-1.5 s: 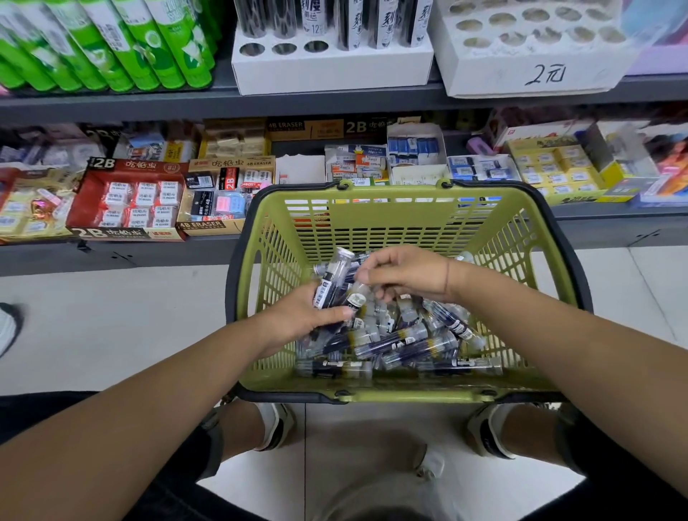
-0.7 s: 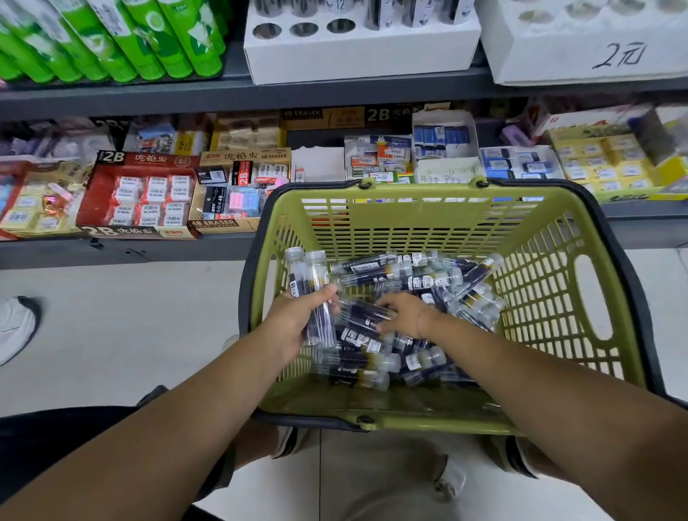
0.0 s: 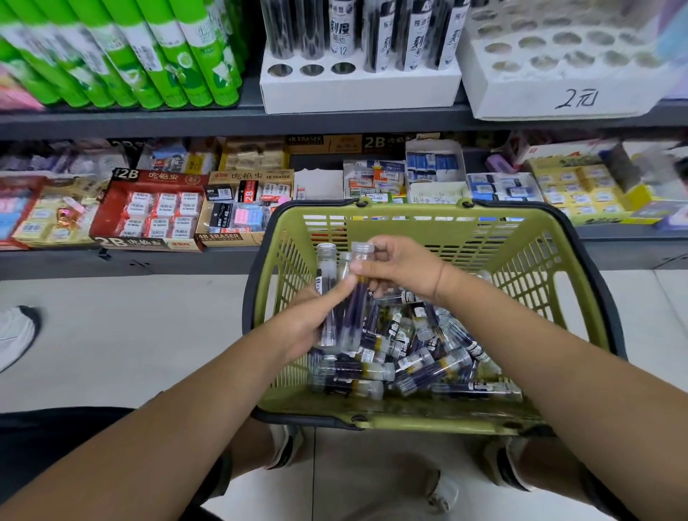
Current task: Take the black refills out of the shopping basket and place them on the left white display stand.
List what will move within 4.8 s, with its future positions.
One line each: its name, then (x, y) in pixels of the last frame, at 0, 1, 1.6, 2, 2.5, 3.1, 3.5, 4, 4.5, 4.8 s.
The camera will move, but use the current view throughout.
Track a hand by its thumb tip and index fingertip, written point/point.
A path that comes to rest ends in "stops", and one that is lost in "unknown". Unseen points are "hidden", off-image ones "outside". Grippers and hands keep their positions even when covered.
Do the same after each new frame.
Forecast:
silver-capped black refill tube: hidden (359, 309) (362, 189) outside outside (263, 7) (271, 4) stops
clear blue refill tube: (356, 295) (303, 253) (256, 169) (239, 87) (248, 93) (249, 95) (304, 96) outside outside outside
clear blue refill tube: (341, 301) (291, 265) (244, 184) (231, 111) (242, 115) (243, 115) (299, 125) (416, 64) (400, 81) (398, 82)
silver-capped dark refill tube: (327, 292) (281, 259) (230, 175) (211, 100) (219, 106) (220, 109) (272, 108) (399, 69) (382, 81) (380, 80)
left hand: (368, 271)/(345, 282) (322, 255)/(322, 258) (284, 172)/(283, 174) (272, 94)/(263, 90) (276, 92)/(261, 98) (278, 90)/(264, 96) (339, 82)/(311, 80) (452, 85)/(404, 62) (410, 108)/(400, 82) (410, 107)/(398, 79)
right hand: (351, 272)/(356, 269) (354, 304)/(373, 304) (346, 213)/(350, 185) outside outside outside (275, 45)/(282, 16) outside outside outside

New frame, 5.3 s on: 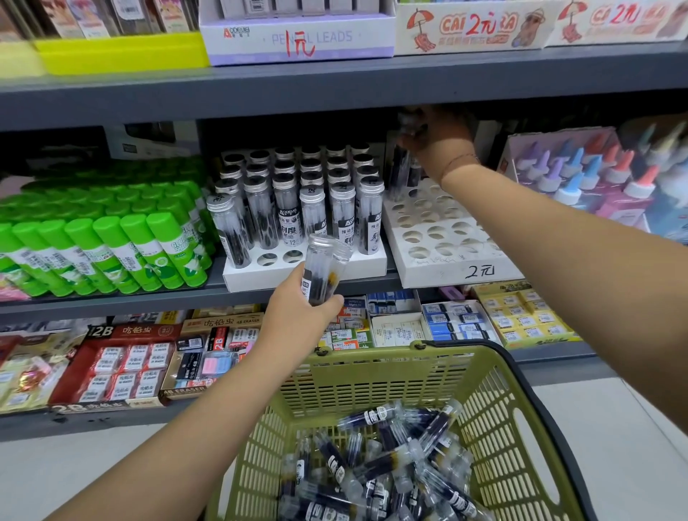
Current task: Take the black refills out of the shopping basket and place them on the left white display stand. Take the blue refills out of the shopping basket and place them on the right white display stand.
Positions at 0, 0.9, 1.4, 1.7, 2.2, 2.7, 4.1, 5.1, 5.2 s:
clear blue refill tube: (332, 271) (345, 293) (407, 211) (420, 165) (403, 175) (399, 179) stops
silver-capped dark refill tube: (316, 274) (322, 282) (318, 267) (316, 275) (315, 273) (314, 265) (417, 188) stops
left hand: (344, 290)/(331, 272) (361, 286)/(359, 277) (350, 276)/(340, 257) (342, 285)/(314, 253) (339, 283)/(317, 251) (342, 274)/(333, 277) (333, 298)/(301, 251) (269, 434)/(236, 390) (259, 427)/(226, 388)
right hand: (398, 140)/(402, 115) (368, 226)/(373, 218) (416, 182)/(429, 157) (422, 144)/(434, 112) (398, 161)/(398, 139) (399, 160)/(404, 151) (414, 173)/(425, 147) (323, 503)/(332, 445) (316, 510)/(329, 444)

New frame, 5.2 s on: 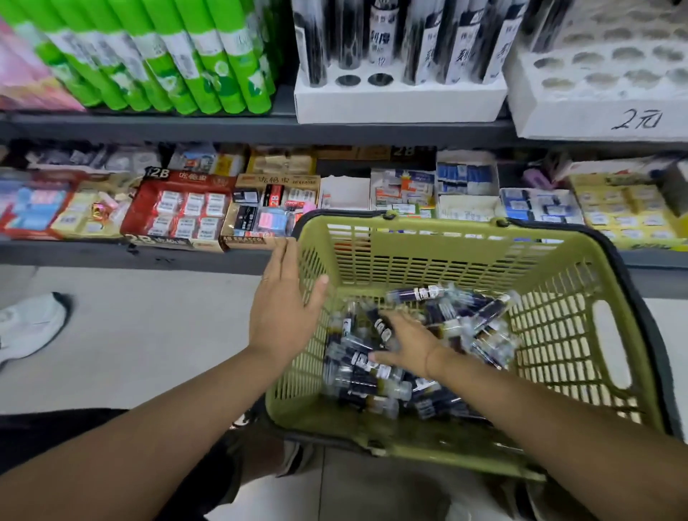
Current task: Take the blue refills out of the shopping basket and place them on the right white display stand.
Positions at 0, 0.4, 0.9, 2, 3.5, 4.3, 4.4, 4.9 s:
clear blue refill tube: hidden hidden hidden (519, 346) (560, 132) outside outside outside
clear blue refill tube: hidden hidden hidden (477, 330) (452, 172) (443, 97) (445, 94) (439, 90)
clear blue refill tube: hidden hidden hidden (439, 337) (419, 169) (425, 104) (427, 101) (416, 106)
left hand: (324, 272)/(290, 232) (311, 265)/(285, 235) (310, 265)/(289, 237) (423, 339)/(456, 295) (473, 181)/(462, 184) (456, 122)/(435, 57) (457, 124)/(442, 58) (453, 120)/(431, 82)
right hand: (365, 356)/(379, 307) (366, 359)/(377, 314) (361, 377)/(361, 328) (449, 286)/(436, 336) (543, 128)/(545, 95) outside outside outside

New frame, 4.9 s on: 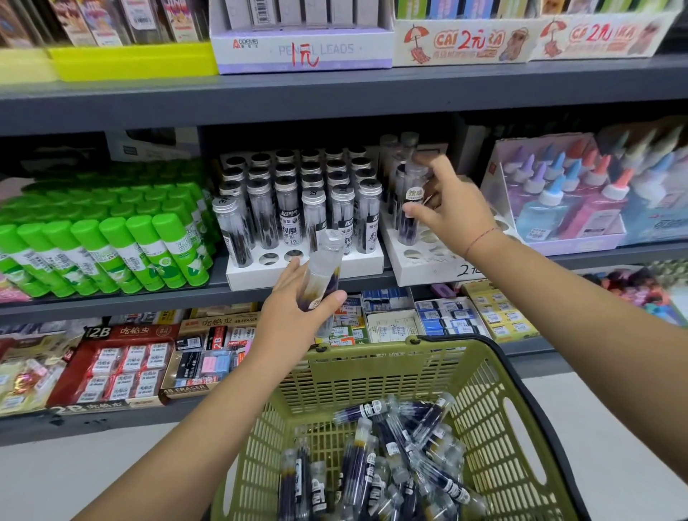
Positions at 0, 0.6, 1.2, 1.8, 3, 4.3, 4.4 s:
clear blue refill tube: (331, 269) (322, 277) (380, 281) (428, 209) (418, 223) (403, 219) (403, 219)
clear blue refill tube: (317, 280) (306, 278) (347, 284) (309, 279) (310, 281) (425, 159) (424, 159)
left hand: (343, 291)/(326, 261) (338, 289)/(333, 289) (385, 298)/(377, 292) (335, 284)/(305, 250) (336, 288)/(313, 259) (418, 315)/(404, 262) (419, 312)/(405, 262)
right hand: (405, 205)/(423, 172) (405, 219)/(419, 182) (379, 270)/(380, 229) (424, 203)/(439, 159) (411, 219)/(418, 181) (435, 125)/(437, 121) (426, 126)/(435, 117)

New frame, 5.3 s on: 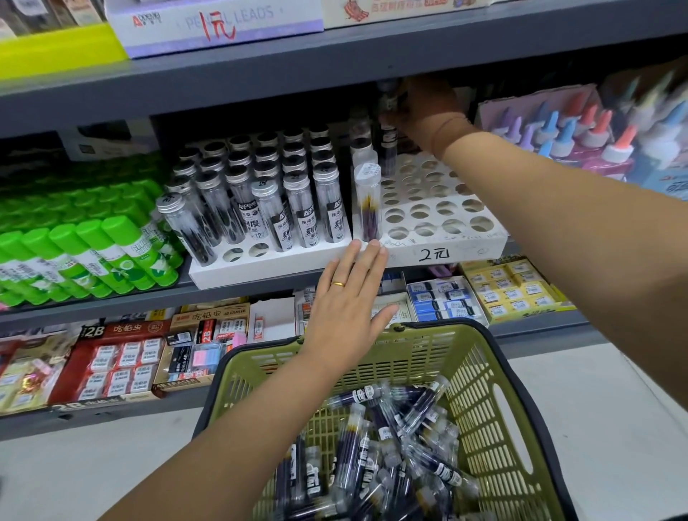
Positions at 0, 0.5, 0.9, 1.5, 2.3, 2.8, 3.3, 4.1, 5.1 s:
clear blue refill tube: (389, 129) (389, 135) (386, 148) hidden hidden hidden hidden hidden hidden
silver-capped black refill tube: (297, 469) (297, 469) (297, 469) (297, 469) (297, 469) (292, 468) (291, 447) (281, 393) (292, 293)
clear blue refill tube: (314, 473) (314, 473) (314, 473) (314, 473) (314, 473) (310, 486) (310, 466) (335, 435) (328, 361)
clear blue refill tube: (283, 482) (283, 482) (283, 482) (283, 482) (283, 482) (274, 486) (267, 465) (248, 440) (231, 446)
left hand: (393, 299)/(376, 248) (391, 299)/(377, 249) (391, 300)/(377, 250) (292, 387)/(273, 342) (234, 386)/(206, 360) (235, 385)/(207, 360) (240, 386)/(209, 356) (279, 359)/(281, 349) (258, 364)/(281, 367)
right hand: (383, 112)/(391, 85) (388, 127)/(391, 104) (383, 126)/(387, 114) (377, 252)/(382, 261) (265, 467)/(303, 450) (269, 465)/(299, 456) (267, 442)/(294, 430) (291, 397)/(287, 392) (344, 275)/(339, 296)

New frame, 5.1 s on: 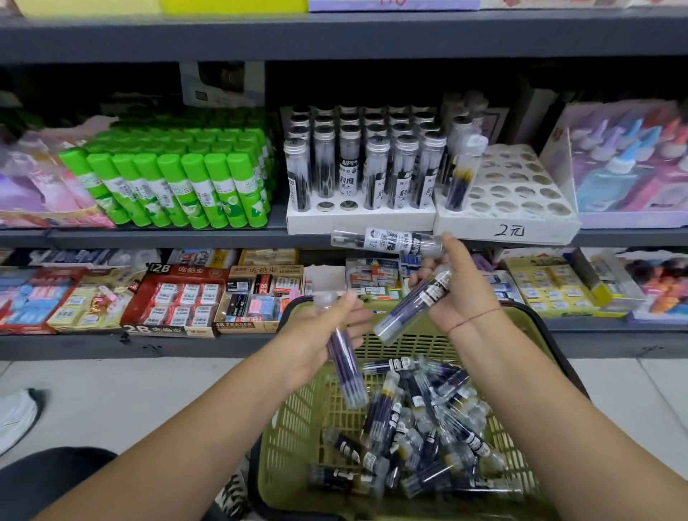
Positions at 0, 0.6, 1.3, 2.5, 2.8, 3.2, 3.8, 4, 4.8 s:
silver-capped black refill tube: (387, 242) (336, 258) (330, 158) (328, 169) stops
clear blue refill tube: (414, 305) (376, 332) (283, 227) (327, 185) (453, 205) (538, 134) (501, 115) (493, 116) (487, 126)
clear blue refill tube: (342, 352) (340, 365) (274, 271) (314, 224) (406, 241) (466, 231) (462, 234) stops
left hand: (357, 295)/(362, 308) (402, 343)/(388, 331) (310, 242)/(290, 230) (360, 225)/(345, 216) (435, 251)/(429, 237) (477, 240)/(466, 203) (470, 242)/(461, 204) stops
right hand: (437, 232)/(433, 249) (383, 241)/(373, 254) (324, 119)/(332, 122) (328, 197)/(323, 161) (446, 188)/(451, 151) (531, 119)/(557, 90) (490, 121)/(499, 100) (496, 106)/(494, 96) (482, 123)/(485, 110)

